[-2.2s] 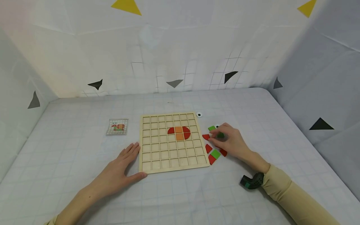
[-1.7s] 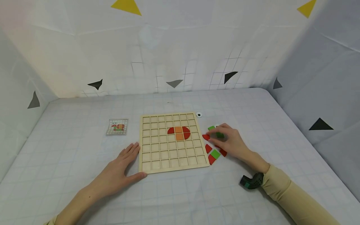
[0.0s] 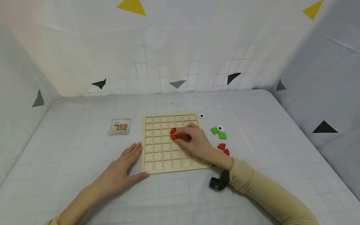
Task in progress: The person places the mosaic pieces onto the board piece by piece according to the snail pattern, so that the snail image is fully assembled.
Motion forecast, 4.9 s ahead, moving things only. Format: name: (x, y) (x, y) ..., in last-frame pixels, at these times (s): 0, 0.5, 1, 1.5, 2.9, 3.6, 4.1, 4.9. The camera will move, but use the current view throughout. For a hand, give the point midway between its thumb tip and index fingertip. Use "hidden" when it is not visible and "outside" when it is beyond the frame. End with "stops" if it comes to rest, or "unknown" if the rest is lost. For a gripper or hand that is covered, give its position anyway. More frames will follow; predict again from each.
red quarter-circle mosaic piece: (222, 146) (222, 146) (222, 146) (222, 146) (219, 144) (218, 143) (215, 139) (192, 141)
right hand: (179, 138) (179, 138) (180, 137) (196, 122) (224, 145) (223, 145) (219, 140) (196, 142)

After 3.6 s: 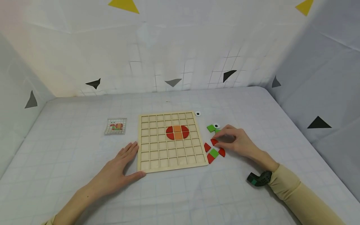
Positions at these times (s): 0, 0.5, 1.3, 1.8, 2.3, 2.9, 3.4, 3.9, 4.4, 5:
red quarter-circle mosaic piece: (214, 141) (211, 137) (188, 140) (188, 142) stops
right hand: (219, 143) (215, 138) (193, 140) (193, 142) (191, 144) (192, 143) (195, 141) (194, 142) (194, 142) (213, 121)

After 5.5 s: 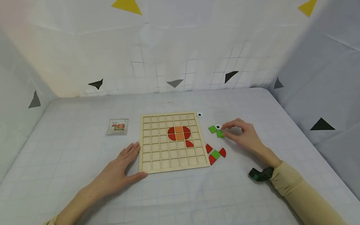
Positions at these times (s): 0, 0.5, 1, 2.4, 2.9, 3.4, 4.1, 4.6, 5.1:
green square mosaic piece: (220, 134) (220, 133) (220, 131) (198, 132) (186, 135) (183, 142) stops
right hand: (227, 131) (226, 133) (226, 131) (205, 132) (191, 135) (189, 142) stops

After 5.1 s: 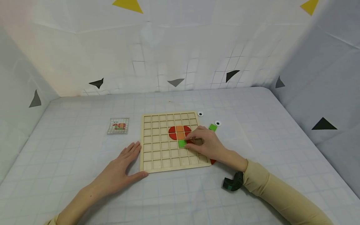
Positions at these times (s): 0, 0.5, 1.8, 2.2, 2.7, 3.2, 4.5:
green square mosaic piece: (213, 128) (213, 128) (213, 128) (213, 128) (212, 129) (205, 131) (174, 144)
right hand: (189, 144) (190, 144) (218, 129) (218, 130) (218, 130) (210, 131) (178, 145)

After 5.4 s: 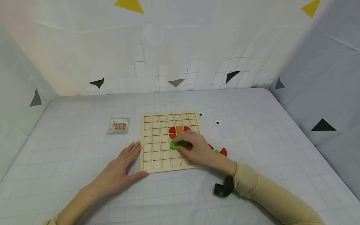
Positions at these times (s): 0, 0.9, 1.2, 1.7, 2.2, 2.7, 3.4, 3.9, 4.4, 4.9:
red quarter-circle mosaic piece: (211, 147) (211, 147) (211, 147) (211, 147) (210, 147) (209, 145) (210, 138) (210, 138) (209, 135) (179, 145)
right hand: (178, 146) (180, 142) (196, 128) (217, 136) (213, 148) (213, 148) (215, 140) (216, 139) (215, 136) (184, 145)

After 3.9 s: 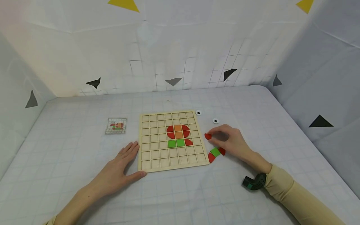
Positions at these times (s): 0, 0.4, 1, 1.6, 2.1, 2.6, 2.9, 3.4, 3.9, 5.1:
red quarter-circle mosaic piece: (208, 136) (207, 133) (177, 144) (169, 143) (163, 144) stops
green square mosaic piece: (215, 152) (215, 152) (215, 152) (215, 152) (215, 152) (215, 152) (215, 152) (215, 152) (215, 152) (216, 136)
right hand: (214, 138) (213, 135) (182, 144) (173, 144) (167, 145) (167, 145) (167, 145) (178, 137) (211, 145) (220, 138)

